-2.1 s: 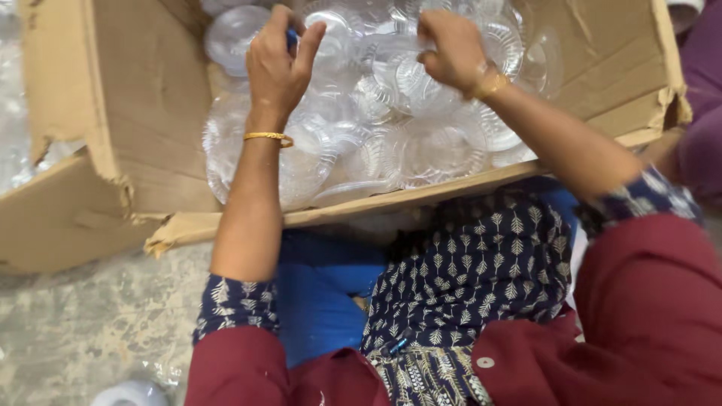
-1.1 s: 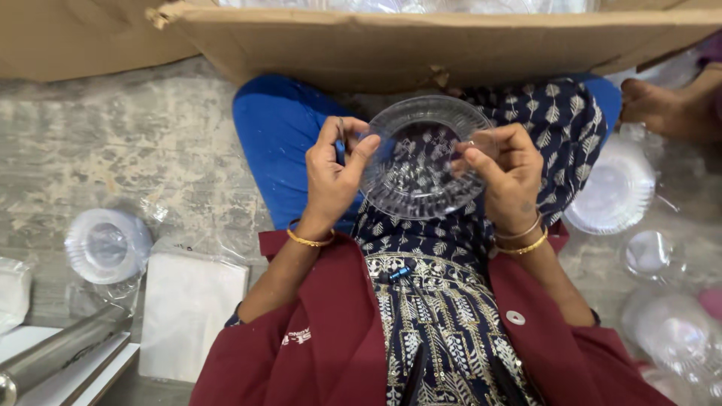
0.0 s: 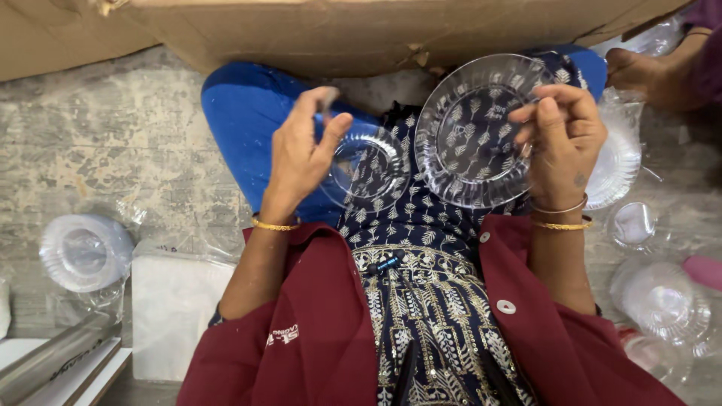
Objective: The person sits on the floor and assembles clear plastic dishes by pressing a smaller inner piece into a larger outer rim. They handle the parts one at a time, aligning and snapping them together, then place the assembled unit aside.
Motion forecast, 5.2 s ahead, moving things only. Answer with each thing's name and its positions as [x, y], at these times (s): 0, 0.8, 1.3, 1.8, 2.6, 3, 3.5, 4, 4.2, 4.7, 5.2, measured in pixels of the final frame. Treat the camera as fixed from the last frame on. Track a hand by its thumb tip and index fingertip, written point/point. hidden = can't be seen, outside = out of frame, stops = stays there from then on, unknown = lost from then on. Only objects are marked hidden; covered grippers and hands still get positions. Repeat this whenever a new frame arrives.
large clear plastic plate: [487, 131] [477, 111] [433, 125] [439, 175] [463, 131] [431, 185] [446, 186] [452, 220] [453, 219] [451, 221] [450, 226]
blue-handled knife: [326, 116] [335, 124] [341, 129] hidden hidden hidden hidden [393, 185] [383, 174] [382, 148] hidden
left hand: [346, 116]/[332, 93] [384, 139]/[420, 116] [382, 117]/[389, 82] [371, 129]/[393, 107] [362, 147]/[368, 126] [414, 171]/[411, 117] [372, 81]/[368, 86] [396, 162]/[404, 151] [383, 161]/[391, 148] [396, 157]/[397, 133] [424, 164]/[433, 152]
right hand: [549, 98]/[544, 95] [535, 79]/[530, 83] [480, 100]/[498, 80] [468, 125]/[459, 117] [512, 96]/[511, 96] [460, 147]/[458, 129] [464, 146]/[460, 130] [463, 176]/[455, 164] [464, 176]/[458, 164] [461, 179]/[454, 167] [460, 184]/[455, 174]

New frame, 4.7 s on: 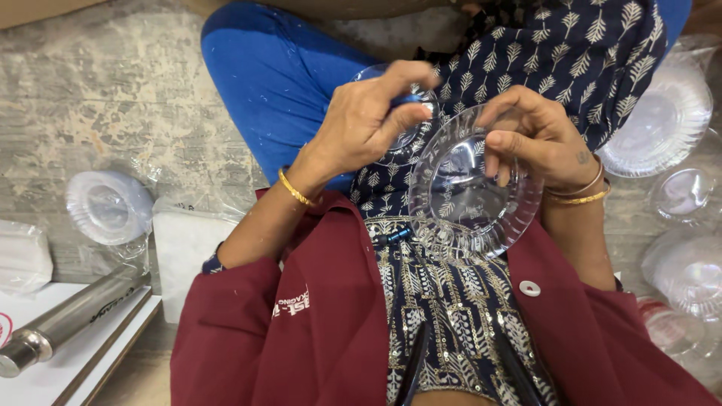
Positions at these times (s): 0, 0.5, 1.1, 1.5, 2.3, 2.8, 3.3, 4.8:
large clear plastic plate: [476, 183] [475, 188] [479, 187] [489, 193] [465, 129] [457, 185] [455, 189] [466, 203]
blue-handled knife: [404, 99] hidden hidden hidden [367, 130] hidden hidden hidden
left hand: [420, 110]/[422, 82] [451, 119]/[463, 104] [425, 123]/[458, 107] [384, 177]/[426, 172] [399, 130]/[402, 85] [403, 104]/[422, 87] [432, 117]/[463, 107] [375, 187]/[399, 188]
right hand: [492, 136]/[485, 122] [491, 141]/[485, 130] [499, 139]/[491, 125] [510, 149]/[505, 132] [511, 104]/[518, 93] [479, 134]/[466, 130] [465, 147]/[460, 147] [489, 145]/[480, 146]

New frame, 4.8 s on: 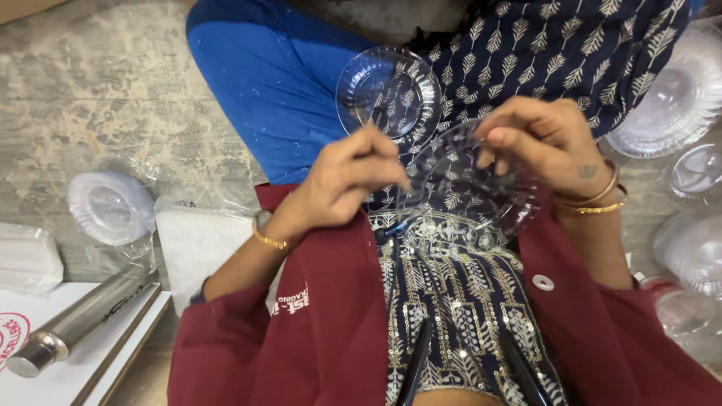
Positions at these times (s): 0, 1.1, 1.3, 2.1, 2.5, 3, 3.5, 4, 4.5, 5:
small clear plastic plate: [389, 97] [381, 94] [394, 79] [449, 174] [449, 174] [449, 178] [453, 170] [448, 176] [429, 163] [447, 185]
blue-handled knife: hidden [299, 123] [270, 127] hidden hidden hidden hidden [402, 132] [396, 118] [391, 103]
left hand: [376, 178]/[401, 178] [300, 122]/[304, 119] [255, 114]/[250, 104] [379, 146]/[401, 145] [390, 135]/[415, 131] [384, 146]/[406, 142] [378, 148]/[386, 138] [408, 133]/[416, 126] [410, 120]/[417, 109] [425, 130]/[449, 131]
right hand: [494, 129]/[484, 129] [395, 82]/[413, 44] [423, 39]/[428, 25] [490, 129]/[481, 107] [488, 130]/[479, 108] [494, 133]/[485, 110] [510, 128]/[511, 110] [494, 130]/[496, 110] [474, 108]/[472, 105] [473, 140]/[479, 145]

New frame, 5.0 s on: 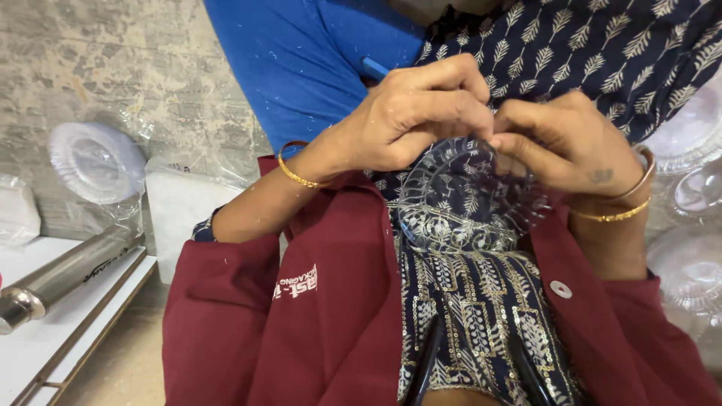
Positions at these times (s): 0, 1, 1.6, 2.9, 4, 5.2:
small clear plastic plate: [474, 192] [484, 195] [492, 161] [474, 165] [477, 158] [468, 146]
blue-handled knife: [415, 92] hidden hidden [385, 102] [400, 77] [414, 72]
left hand: [447, 125]/[474, 131] [396, 166]/[425, 170] [396, 160]/[416, 159] [418, 141]/[445, 146] [442, 119]/[464, 120] [453, 81]/[447, 77]
right hand: [493, 141]/[498, 146] [512, 145]/[507, 150] [541, 114]/[534, 127] [506, 126]/[505, 123] [513, 119]/[515, 122] [499, 94]/[491, 99]

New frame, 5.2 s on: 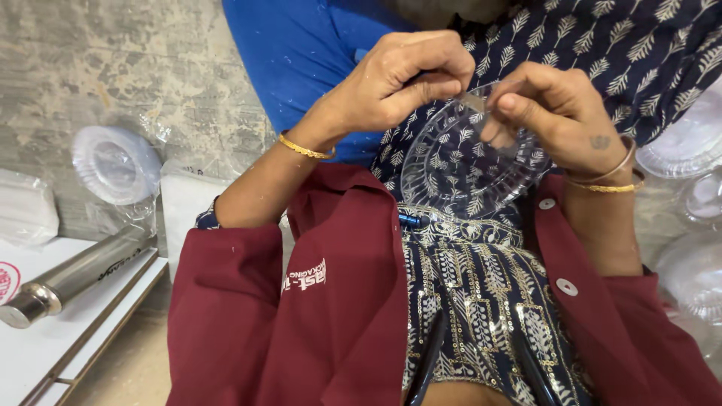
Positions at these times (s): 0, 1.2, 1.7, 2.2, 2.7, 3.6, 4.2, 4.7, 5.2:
small clear plastic plate: [474, 152] [460, 177] [462, 166] [467, 157] [464, 159] [470, 160] [473, 160] [469, 168] [473, 162]
blue-handled knife: [420, 79] [409, 121] [396, 130] [399, 94] [403, 97] [395, 103] [389, 125] [386, 124] [399, 114]
left hand: [457, 87]/[451, 84] [422, 177]/[438, 125] [426, 157]/[422, 131] [432, 98]/[435, 94] [430, 184]/[436, 106] [433, 181]/[424, 113] [437, 193]/[421, 135] [431, 196]/[407, 141] [440, 200]/[427, 126]
right hand: [504, 100]/[496, 106] [480, 120]/[470, 125] [484, 111]/[475, 119] [491, 103]/[483, 113] [489, 104]/[479, 114] [494, 108]/[486, 118] [501, 109]/[492, 118] [494, 113]/[487, 122] [502, 109]/[495, 119]

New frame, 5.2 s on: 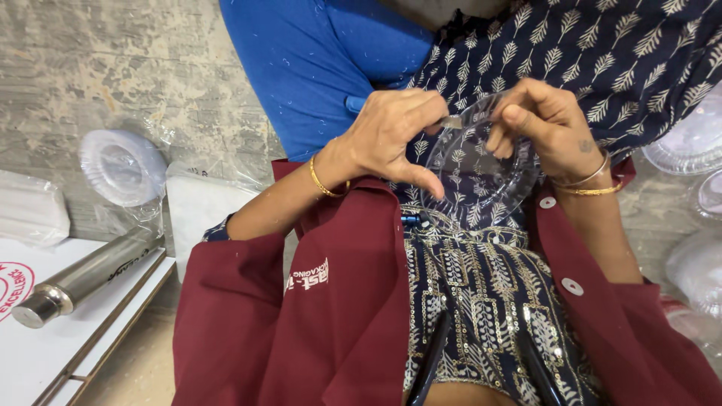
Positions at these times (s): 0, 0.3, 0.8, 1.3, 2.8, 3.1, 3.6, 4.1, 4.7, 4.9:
blue-handled knife: [402, 113] [393, 128] [408, 114] [390, 134] [414, 90] [405, 112] [401, 135] [418, 111] [404, 132] [404, 141]
left hand: [445, 199]/[431, 125] [437, 203]/[414, 141] [451, 202]/[438, 126] [448, 204]/[417, 153] [464, 168]/[444, 106] [453, 184]/[428, 129] [447, 198]/[422, 158] [459, 200]/[454, 118] [451, 206]/[432, 155] [455, 210]/[433, 155]
right hand: [508, 106]/[500, 115] [501, 113]/[492, 122] [518, 106]/[510, 117] [509, 115]/[501, 122] [510, 96]/[511, 111] [494, 108]/[496, 123] [504, 100]/[504, 117] [519, 97]/[519, 116] [508, 107]/[506, 122] [520, 102]/[518, 120]

